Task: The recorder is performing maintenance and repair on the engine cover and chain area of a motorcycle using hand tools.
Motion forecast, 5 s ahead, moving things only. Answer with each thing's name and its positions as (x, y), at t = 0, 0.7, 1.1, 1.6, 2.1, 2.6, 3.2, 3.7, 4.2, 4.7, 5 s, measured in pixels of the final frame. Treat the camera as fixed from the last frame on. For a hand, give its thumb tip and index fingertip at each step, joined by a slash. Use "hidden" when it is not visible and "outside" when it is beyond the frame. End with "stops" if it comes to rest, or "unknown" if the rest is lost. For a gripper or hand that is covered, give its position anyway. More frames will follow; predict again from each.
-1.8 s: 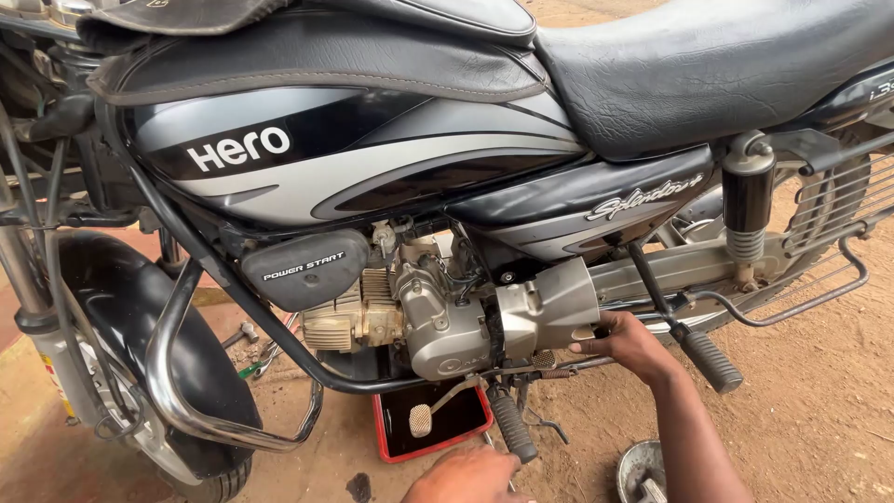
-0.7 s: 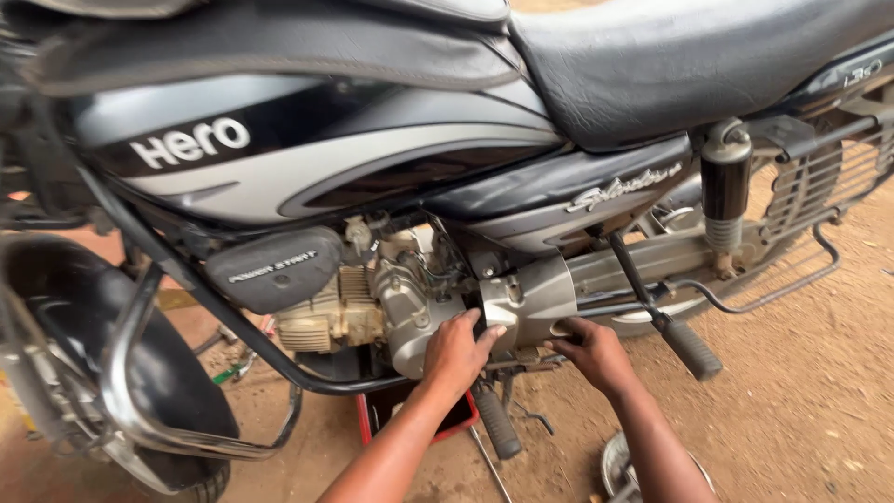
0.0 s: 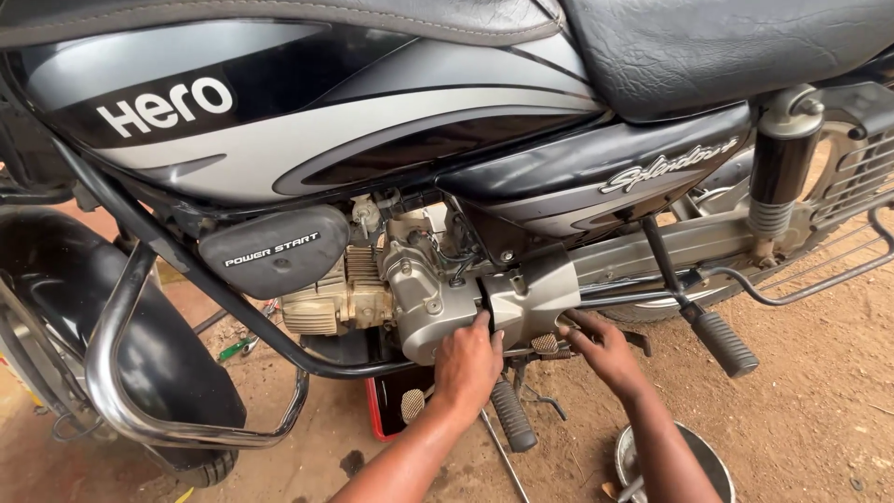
left hand: (499, 332)/(486, 319) (496, 324)/(486, 324) (498, 323)/(486, 328) (499, 322)/(484, 324) (495, 314)/(483, 317) (493, 322)/(482, 324) (496, 323)/(481, 299) (511, 331)/(467, 274) stops
right hand: (560, 329)/(571, 310) (552, 332)/(558, 319) (562, 323)/(561, 315) (565, 318)/(564, 320) (555, 312)/(555, 303) (550, 333)/(567, 315) stops

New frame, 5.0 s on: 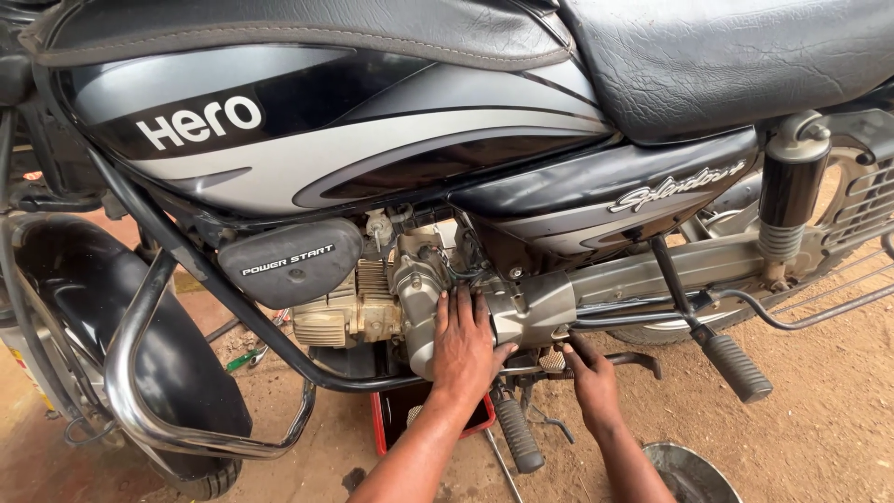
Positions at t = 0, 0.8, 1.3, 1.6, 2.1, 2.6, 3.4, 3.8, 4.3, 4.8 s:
silver sprocket cover: (532, 307) (513, 311) (517, 310) (516, 308) (525, 305) (536, 308) (543, 315) (548, 315) (530, 329) (527, 327)
small cleaning brush: outside outside (651, 476) (638, 477) outside stops
small dark bolt: hidden hidden hidden (678, 482) hidden hidden hidden (540, 329) (537, 317) (534, 316)
left hand: (516, 347)/(475, 291) (501, 346)/(465, 294) (499, 346)/(466, 294) (498, 346)/(464, 292) (510, 343)/(475, 289) (520, 345)/(484, 289) (524, 349)/(488, 291) (526, 358)/(490, 298) (517, 353)/(490, 300) (523, 357)/(491, 298)
right hand: (567, 348)/(572, 333) (579, 425)/(586, 436) (633, 487)/(665, 491) (626, 488)/(648, 489) (680, 484)/(696, 486) outside/(695, 494) (679, 454)/(666, 443) (551, 341)/(556, 327) (544, 325)/(542, 318) (541, 322)/(542, 315)

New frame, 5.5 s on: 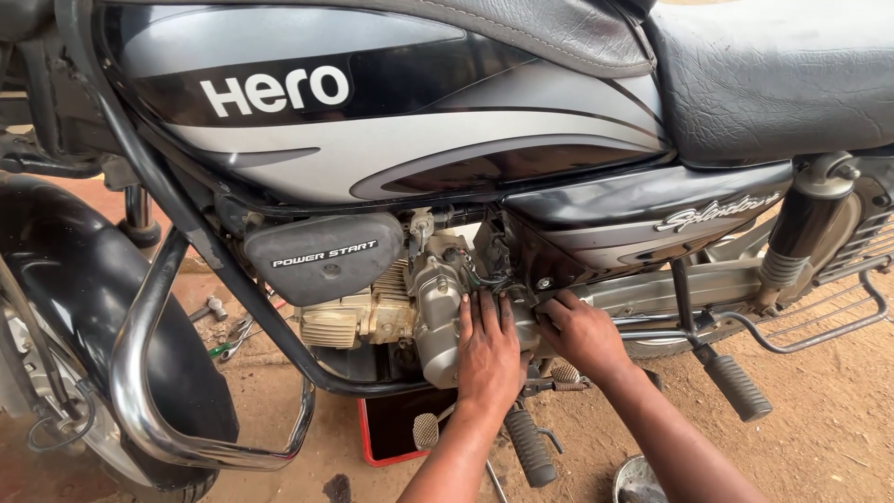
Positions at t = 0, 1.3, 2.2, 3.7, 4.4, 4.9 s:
silver sprocket cover: (531, 324) (548, 319) (552, 320) (546, 323) stops
right hand: (541, 324)/(545, 312) (644, 422)/(637, 420) (533, 380)/(529, 378) (519, 375)/(519, 365) (515, 369)/(516, 366) (518, 366)/(516, 363)

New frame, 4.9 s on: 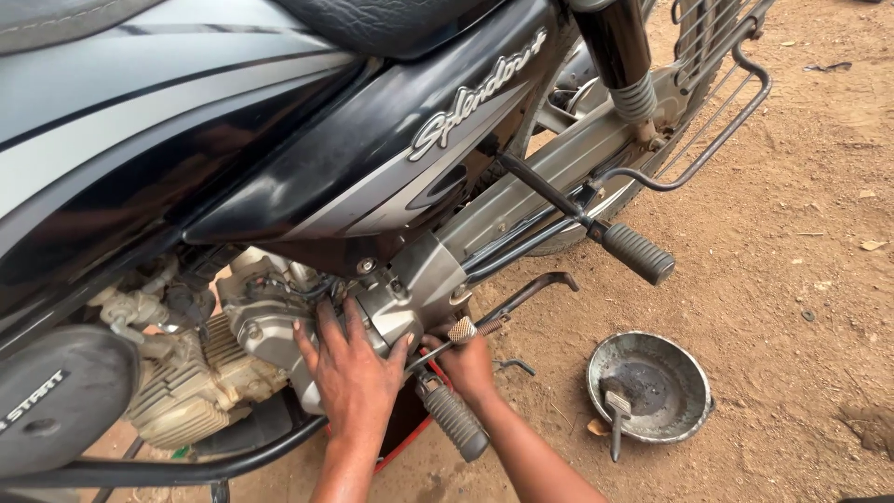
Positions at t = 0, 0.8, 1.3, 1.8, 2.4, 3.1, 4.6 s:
T-handle socket wrench: hidden (514, 456) (508, 436) (500, 409) (473, 407) (491, 408) (458, 396)
left hand: (408, 342)/(345, 297) (411, 339)/(347, 297) (404, 346)/(342, 305) (406, 346)/(342, 305) (407, 345)/(341, 305) (409, 347)/(343, 306) (467, 416)/(455, 419)
right hand: (426, 340)/(427, 335) (536, 480)/(539, 461) unknown

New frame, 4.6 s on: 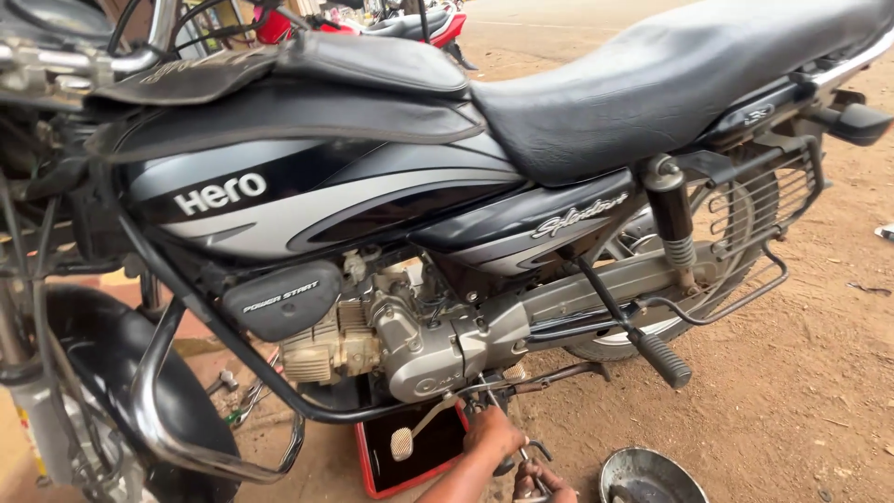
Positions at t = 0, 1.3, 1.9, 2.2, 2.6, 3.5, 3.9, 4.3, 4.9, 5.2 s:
T-handle socket wrench: (508, 426) (523, 438) (526, 444) (528, 448) (524, 443) (525, 439) (527, 443) (526, 442) stops
right hand: (539, 462)/(530, 460) (561, 484)/(555, 492) (546, 476)/(550, 485) (554, 485)/(558, 487) (557, 476)/(547, 489) (562, 480)/(545, 491) (555, 471)/(533, 488) (557, 468)/(541, 489) (557, 477)/(537, 490) (545, 472)/(540, 484)

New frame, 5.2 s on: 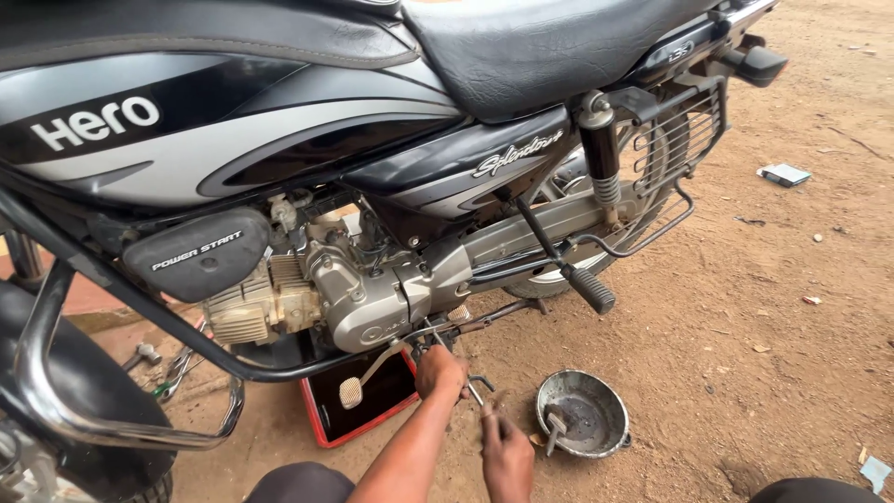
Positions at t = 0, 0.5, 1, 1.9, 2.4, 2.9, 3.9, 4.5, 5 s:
left hand: (460, 364)/(461, 376) (456, 366)/(456, 384) (458, 369)/(458, 378) (457, 364)/(458, 375) (458, 361)/(456, 372) (460, 360)/(458, 372) (449, 334)/(449, 313) (424, 329)/(414, 293) (435, 325)/(422, 309)
right hand: (490, 410)/(485, 422) (482, 419)/(494, 420) (494, 412)/(501, 419) (493, 407)/(502, 414) (487, 405)/(480, 424) (492, 404)/(481, 421) (480, 396)/(470, 405) unknown

